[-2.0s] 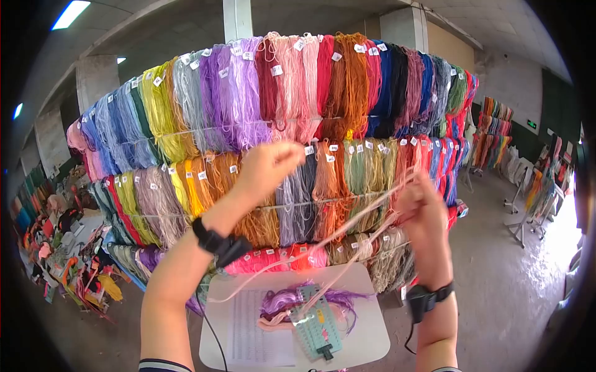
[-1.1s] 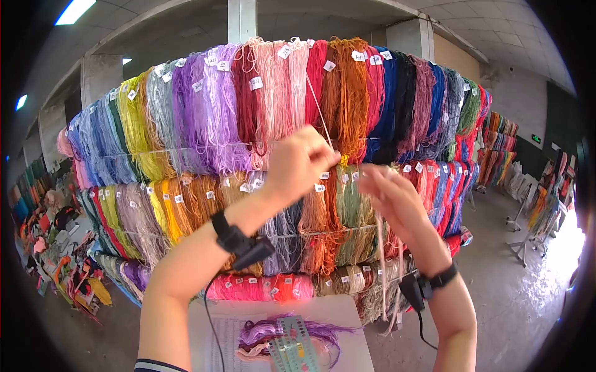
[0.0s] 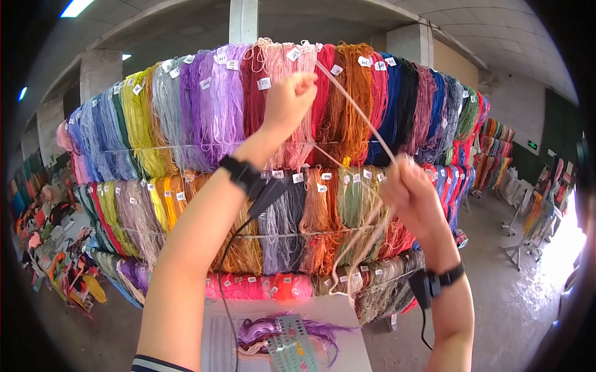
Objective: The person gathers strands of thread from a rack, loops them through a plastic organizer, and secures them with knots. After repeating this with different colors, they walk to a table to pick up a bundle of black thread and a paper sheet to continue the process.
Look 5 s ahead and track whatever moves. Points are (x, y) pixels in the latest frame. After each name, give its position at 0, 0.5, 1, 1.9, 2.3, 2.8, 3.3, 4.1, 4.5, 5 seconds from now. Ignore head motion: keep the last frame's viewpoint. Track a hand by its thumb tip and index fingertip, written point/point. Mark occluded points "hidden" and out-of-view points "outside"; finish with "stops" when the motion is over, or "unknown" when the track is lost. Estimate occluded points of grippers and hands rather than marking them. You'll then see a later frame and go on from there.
bunch of light pink thread: (372, 223) (445, 312) (363, 229) (346, 224) (342, 222) (345, 224) (349, 219) (419, 318) (357, 254) (379, 254)
left hand: (317, 91)/(314, 85) (309, 77)/(295, 80) (328, 191)/(320, 193) (321, 140)/(328, 146) (319, 138)/(327, 143) (318, 138)/(327, 141) (302, 122)/(317, 129) (336, 185)/(346, 193) (351, 214)/(367, 205) (377, 201)/(383, 195)
right hand: (403, 166)/(401, 178) (479, 270)/(474, 268) (363, 157)/(348, 157) (333, 155)/(324, 155) (333, 151)/(325, 153) (335, 151)/(330, 153) (349, 149)/(347, 150) (437, 256)/(427, 249) (379, 179)/(358, 182) (389, 190)/(365, 194)

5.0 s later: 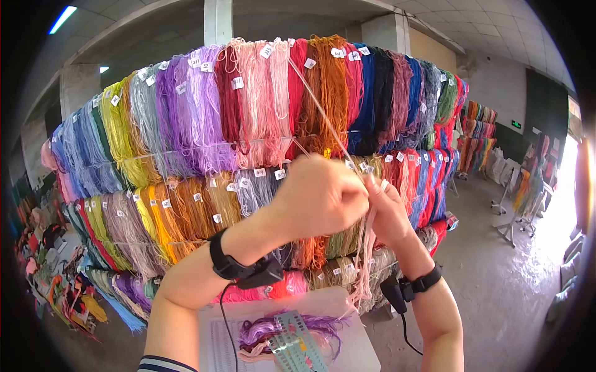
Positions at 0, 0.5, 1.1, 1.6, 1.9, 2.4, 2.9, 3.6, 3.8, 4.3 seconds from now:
bunch of light pink thread: (367, 242) (431, 299) (417, 280) (319, 217) (345, 220) (372, 285) (424, 339) (322, 337) (315, 337) (321, 337)
green plastic thread organizer: (296, 344) (296, 344) (296, 344) (296, 344) (296, 344) (296, 344) (296, 344) (295, 357) (298, 357) (300, 357)
left hand: (359, 188)/(364, 182) (286, 87)/(276, 88) (308, 182)/(299, 184) (293, 147)/(299, 150) (307, 145)/(316, 151) (214, 217)/(225, 223) (226, 334)/(234, 332) (272, 338)/(279, 341) (275, 340)/(280, 342) (279, 341)/(281, 344)
right hand: (370, 176)/(347, 183) (484, 263)/(477, 272) (414, 217)/(401, 216) (310, 158)/(301, 160) (322, 159)/(312, 162) (409, 260)/(405, 265) (433, 305)/(437, 302) (283, 335)/(287, 336) (280, 344)/(284, 337) (284, 345)/(287, 335)

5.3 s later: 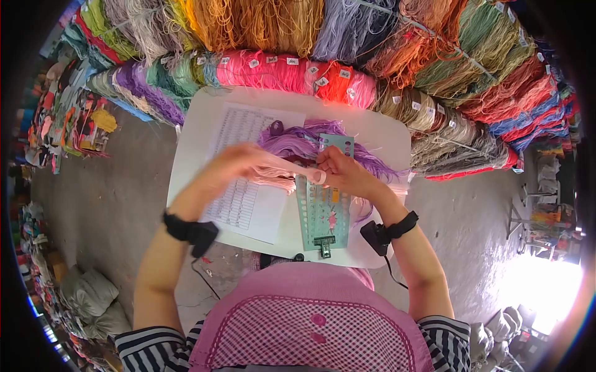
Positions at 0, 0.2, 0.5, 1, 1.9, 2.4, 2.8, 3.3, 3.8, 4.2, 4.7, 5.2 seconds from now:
bunch of light pink thread: (289, 167) (235, 155) (233, 157) (235, 160) (219, 158) (255, 157) (263, 139) stops
green plastic thread organizer: (325, 200) (325, 199) (327, 196) (329, 195) (329, 199) (330, 204) (354, 218) stops
left hand: (260, 155)/(267, 157) (160, 125)/(159, 121) (305, 164)/(299, 165) (304, 158)/(299, 159) (264, 165)/(262, 158) (248, 156)/(243, 152) unknown
right hand: (314, 177)/(321, 163) (313, 178)/(319, 167) (311, 169)/(315, 167) (313, 167)/(310, 159) (311, 176)/(311, 167) (307, 182)/(311, 167) (344, 164)/(351, 125) (434, 217)/(439, 204) (505, 137)/(498, 121) unknown

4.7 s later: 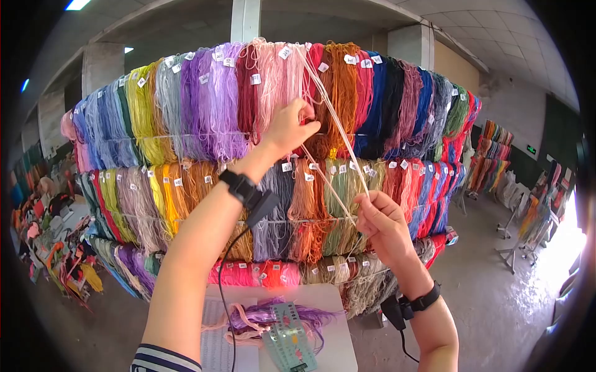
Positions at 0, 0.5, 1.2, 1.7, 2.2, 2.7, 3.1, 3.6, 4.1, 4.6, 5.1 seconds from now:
bunch of light pink thread: (346, 144) (330, 152) (391, 201) (444, 352) (405, 326) (383, 302) (424, 350) (404, 334) (379, 327) (348, 348) (348, 305)
left hand: (313, 125)/(310, 113) (314, 119)/(308, 99) (306, 189)/(290, 187) (301, 86)/(290, 87) (322, 162)/(325, 167) (315, 282)/(317, 278) (306, 95)/(294, 90) (329, 194)/(329, 198) (286, 325)/(289, 323) (357, 359)/(355, 361) (205, 305)/(203, 313)
right hand: (368, 199)/(357, 201) (342, 207)/(327, 213) (429, 252)/(427, 261) (483, 331)/(479, 333) (421, 266)/(415, 268) (420, 286)/(419, 291) (464, 326)/(459, 330) (421, 283)/(413, 287) (422, 311)/(417, 317) (392, 309)/(388, 313) (456, 268)/(456, 274)

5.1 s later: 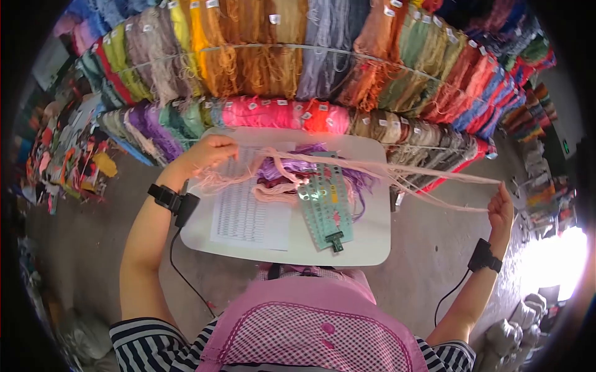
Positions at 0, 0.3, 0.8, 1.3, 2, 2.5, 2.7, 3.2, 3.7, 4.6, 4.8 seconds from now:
bunch of light pink thread: (391, 173) (402, 196) (342, 148) (342, 183) (332, 176) (340, 182) (343, 184) (342, 184) (340, 180) (343, 187) (343, 185)
left hand: (236, 148)/(232, 161) (147, 143)/(146, 145) (310, 152)/(311, 159) (256, 145)/(256, 152) (316, 161)/(331, 162) (327, 169)/(340, 170) (334, 169)/(346, 172) (332, 163)/(348, 164) (327, 161)/(345, 166) (330, 168)/(343, 173) (324, 166)/(339, 167)
right hand: (503, 182)/(501, 188) (504, 185)/(503, 194) (363, 126)/(353, 133) (364, 165)/(343, 169) (333, 187)/(328, 185) (344, 184)/(341, 186) (347, 185)/(343, 186) (361, 176)/(354, 180) (342, 184)/(338, 180) (344, 180)/(338, 179) (347, 183)/(342, 181)

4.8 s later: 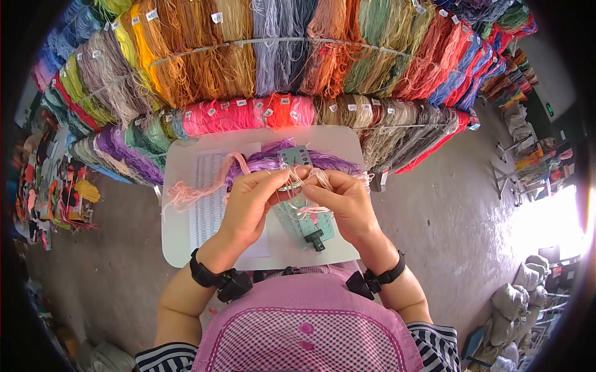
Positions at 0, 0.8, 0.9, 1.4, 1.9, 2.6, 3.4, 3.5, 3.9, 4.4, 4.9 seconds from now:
bunch of light pink thread: (305, 191) (307, 188) (308, 187) (322, 192) (399, 192) (416, 198) (422, 141) (419, 134) (397, 199) (392, 200) (342, 186)
green plastic thread organizer: (308, 219) (308, 219) (308, 219) (308, 219) (308, 219) (308, 219) (308, 219) (308, 219) (308, 219) (308, 219) (301, 199)
left hand: (282, 173)/(300, 170) (286, 172)/(305, 172) (274, 162)/(300, 167) (287, 123)/(329, 142) unknown
right hand: (310, 189)/(304, 187) (312, 180)/(306, 175) (318, 176)/(310, 176) (313, 166)/(309, 164) (430, 166)/(422, 170) (433, 164)/(428, 169) (439, 88)/(420, 77) (429, 75)/(406, 62) (447, 185)/(444, 197) (385, 165)/(385, 162) (297, 179)/(300, 173)

